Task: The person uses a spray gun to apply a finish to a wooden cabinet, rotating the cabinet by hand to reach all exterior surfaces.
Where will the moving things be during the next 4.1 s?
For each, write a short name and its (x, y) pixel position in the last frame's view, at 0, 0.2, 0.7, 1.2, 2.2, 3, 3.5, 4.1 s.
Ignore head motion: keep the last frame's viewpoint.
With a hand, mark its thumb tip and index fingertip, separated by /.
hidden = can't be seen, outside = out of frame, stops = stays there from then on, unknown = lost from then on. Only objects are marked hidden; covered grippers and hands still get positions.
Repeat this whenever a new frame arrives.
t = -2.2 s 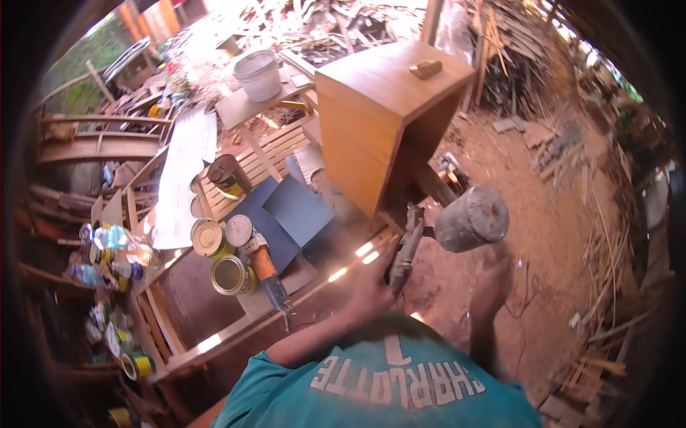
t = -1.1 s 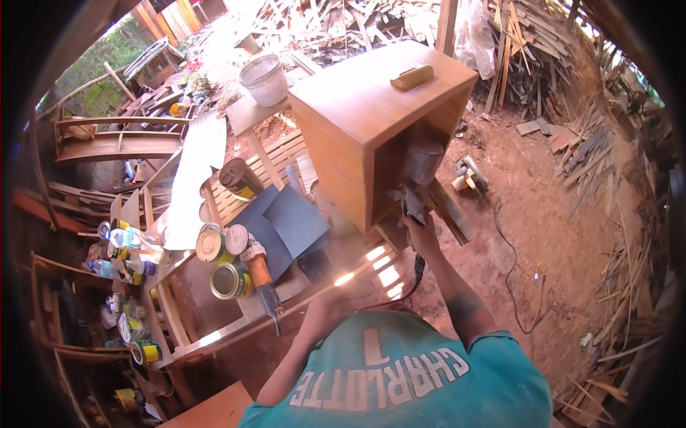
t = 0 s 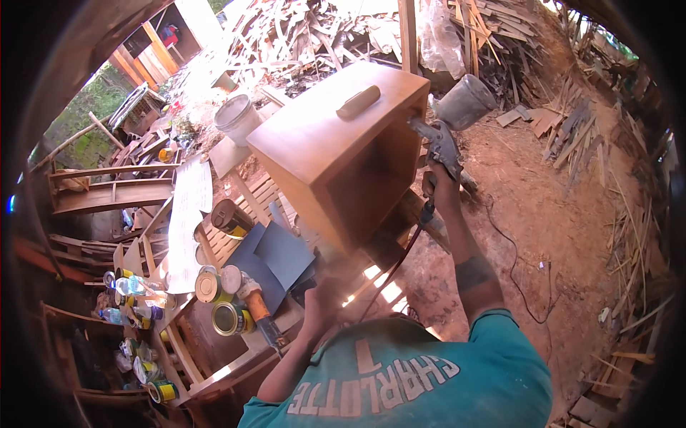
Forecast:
metal spray gun with paint cup: (444, 139) (432, 161) (437, 136) (455, 89) (390, 215) (410, 241) (414, 221) (396, 243)
red air hose: (388, 276) (394, 278) (443, 289) (459, 283) (420, 302) (427, 301) (431, 287) (405, 335)
left hand: (340, 290)/(339, 286) (327, 267)/(327, 260) (347, 138)/(338, 115) (369, 92)/(366, 86) (263, 237)/(255, 220) (322, 260)/(324, 255) (299, 222)/(276, 208) (272, 177)/(266, 158)
right hand: (432, 159)/(424, 164) (420, 184)/(418, 184) (432, 174)/(423, 170) (451, 121)/(444, 131) (389, 230)/(386, 230) (416, 261)/(414, 251) (422, 252)/(412, 239) (395, 294)/(395, 260)

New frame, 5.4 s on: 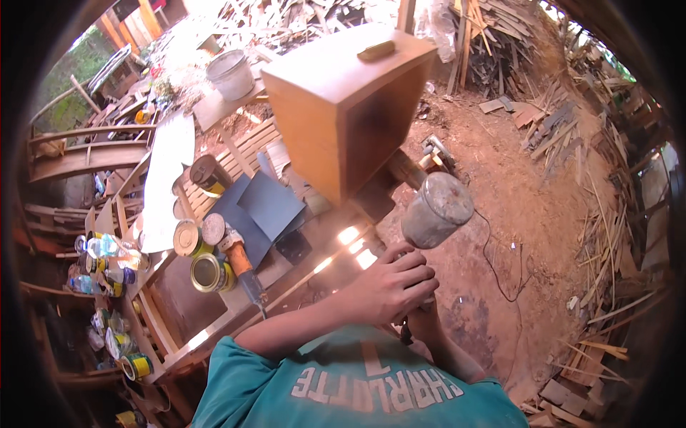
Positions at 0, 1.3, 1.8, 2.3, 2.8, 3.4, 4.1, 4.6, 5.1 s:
metal spray gun with paint cup: (427, 227) (386, 228) (222, 123) (268, 197) (287, 256) (314, 253) (268, 212) (281, 228) (290, 247)
red air hose: hidden (266, 328) (237, 295) (238, 314) (238, 313) (247, 309) (233, 296) stops
left hand: (420, 301)/(435, 286) (268, 298)/(279, 292) (262, 310)/(276, 301) (254, 318)/(268, 306) (250, 316)/(266, 299) (247, 312)/(261, 293) (235, 314)/(250, 294) (232, 312)/(247, 294) (230, 311)/(243, 300)
right hand: (396, 299)/(401, 272) (338, 256)/(347, 237) (211, 159)/(219, 164) (250, 216)/(257, 230) (259, 252)/(263, 258) (276, 256)/(288, 250) (254, 230)/(263, 228) (262, 240)/(272, 236) (270, 251)/(281, 250)

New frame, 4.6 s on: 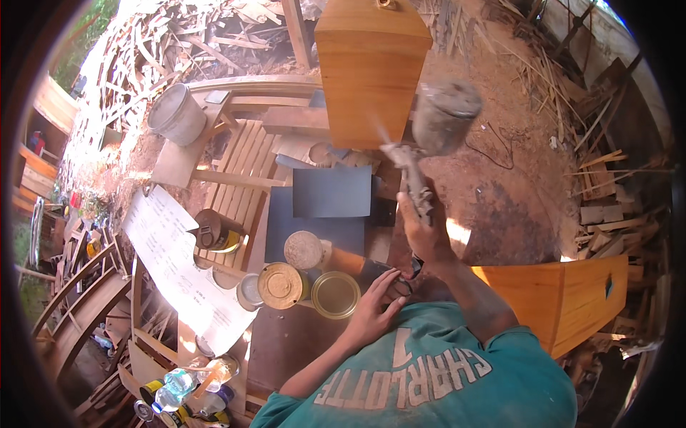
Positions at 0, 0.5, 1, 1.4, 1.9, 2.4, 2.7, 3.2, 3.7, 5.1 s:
metal spray gun with paint cup: (414, 171) (431, 182) (425, 184) (378, 180) (376, 189) (498, 170) (546, 84) (501, 70) outside outside
red air hose: (407, 279) (406, 283) (405, 283) (403, 279) (414, 282) (463, 261) (495, 218) (490, 197) (483, 173) (543, 99)
left hand: (403, 300)/(399, 273) (402, 300)/(401, 280) (400, 300)/(401, 283) (401, 300)/(403, 282) (411, 299)/(412, 281) (436, 282)/(432, 264) (463, 247)/(449, 224) (508, 119)/(486, 87) (516, 8)/outside outside
right hand: (402, 196)/(406, 187) (414, 201)/(419, 195) (408, 202)/(412, 194) (380, 201)/(383, 194) (382, 207)/(384, 200) (489, 192)/(482, 189) (541, 110)/(521, 104) (531, 125)/(518, 62) (445, 223)/(417, 208) (519, 9)/outside

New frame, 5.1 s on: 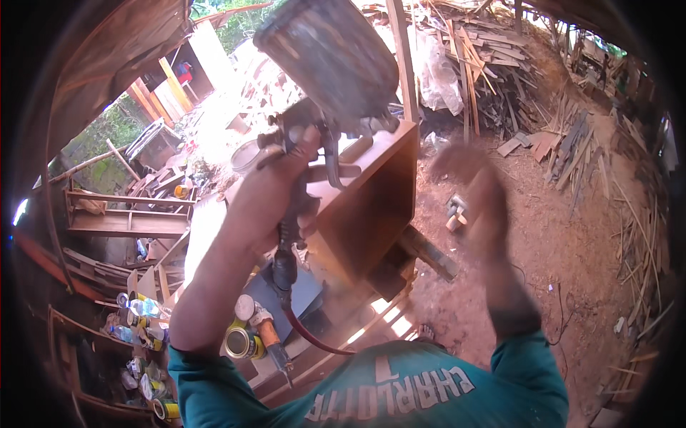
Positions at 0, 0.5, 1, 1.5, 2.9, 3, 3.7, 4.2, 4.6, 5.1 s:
metal spray gun with paint cup: (316, 116) (376, 62) (368, 71) (368, 78) (313, 91) (330, 90) (318, 97) (277, 102) (297, 112) (257, 119)
red air hose: (309, 338) (320, 285) (347, 250) (324, 263) (289, 277) (288, 284) (271, 299) (276, 295) (257, 318) (255, 315)
left hand: (319, 127)/(337, 150) (365, 63)/(369, 93) (369, 76)/(357, 92) (365, 81)/(351, 102) (309, 94)/(296, 114) (321, 97)/(308, 120) (310, 107)/(295, 130) (276, 111)/(263, 131) (290, 123)/(275, 151) (250, 130)/(243, 153)
right hand: (435, 181)/(420, 149) (372, 326)/(366, 321) (393, 308)/(392, 312) (380, 315)/(377, 316) (353, 325)/(362, 332) (350, 330)/(361, 336) (341, 341)/(350, 342) (339, 338)/(352, 342) (336, 353)/(338, 352) (331, 351)/(342, 351)

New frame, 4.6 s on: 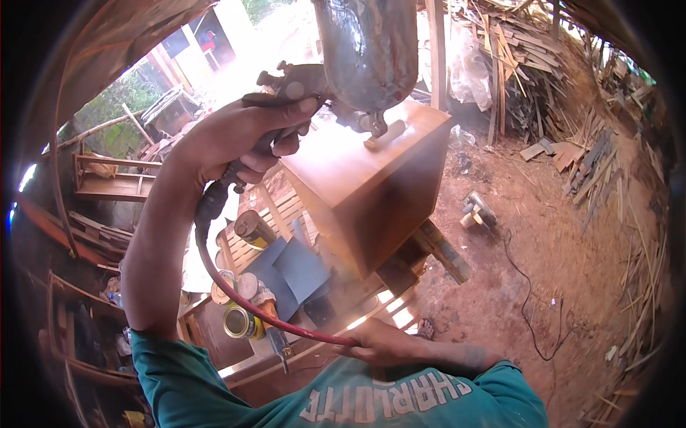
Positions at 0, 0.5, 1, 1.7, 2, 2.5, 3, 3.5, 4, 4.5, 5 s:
metal spray gun with paint cup: (322, 88) (274, 93) (263, 110) (235, 135) (213, 139) (202, 158) (309, 278) (457, 263) (436, 239) (504, 163) (458, 259)
red air hose: (257, 315) (255, 309) (247, 320) (233, 336) (227, 342) (236, 357) (289, 375) (355, 360) (415, 337) (463, 313) (431, 353)
left hand: (312, 100)/(292, 131) (265, 104)/(255, 129) (259, 119)/(242, 146) (229, 153)/(218, 179) (211, 153)/(203, 185) (195, 188)/(206, 202) (290, 317)/(293, 301) (438, 337)/(437, 277) (398, 340)/(399, 337) (350, 377)/(349, 377) (345, 374)/(346, 373)
right hand: (336, 351)/(338, 349) (332, 348)/(342, 348) (325, 352)/(335, 354) (322, 362)/(323, 358) (320, 365)/(322, 361) (325, 368)/(327, 363) (317, 364)/(337, 310) (435, 304)/(435, 280) (447, 276)/(435, 259) (494, 196)/(487, 196) (438, 300)/(426, 293)

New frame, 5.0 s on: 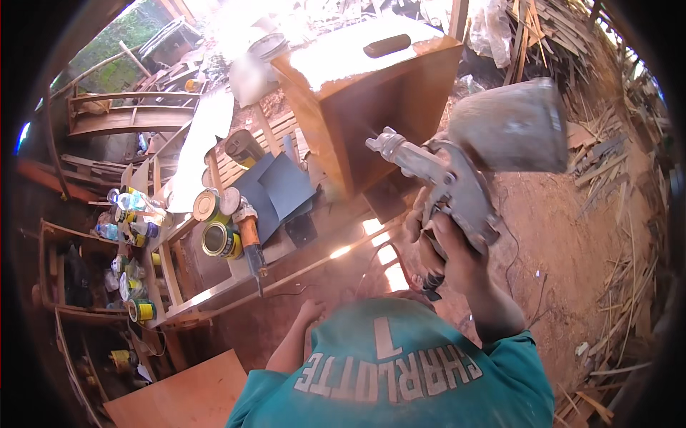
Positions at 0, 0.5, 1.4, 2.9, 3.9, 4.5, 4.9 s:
metal spray gun with paint cup: (456, 177) (399, 231) (492, 142) (413, 187) (438, 139) (421, 128) (414, 135)
red air hose: (412, 287) (378, 316) (439, 246) (403, 253) (420, 254) (412, 248) (402, 246)
left hand: (323, 304)/(324, 304) (289, 310)/(289, 311) (321, 314)/(323, 316) (314, 308)/(315, 309) (327, 313)/(327, 313) (330, 327)/(331, 330) (328, 331)/(328, 333)
right hand: (428, 219)/(415, 210) (386, 243)/(387, 261) (477, 150)/(474, 166) (411, 208)/(412, 211) (426, 165)/(429, 152) (413, 137)/(419, 141) (405, 152)/(408, 154)

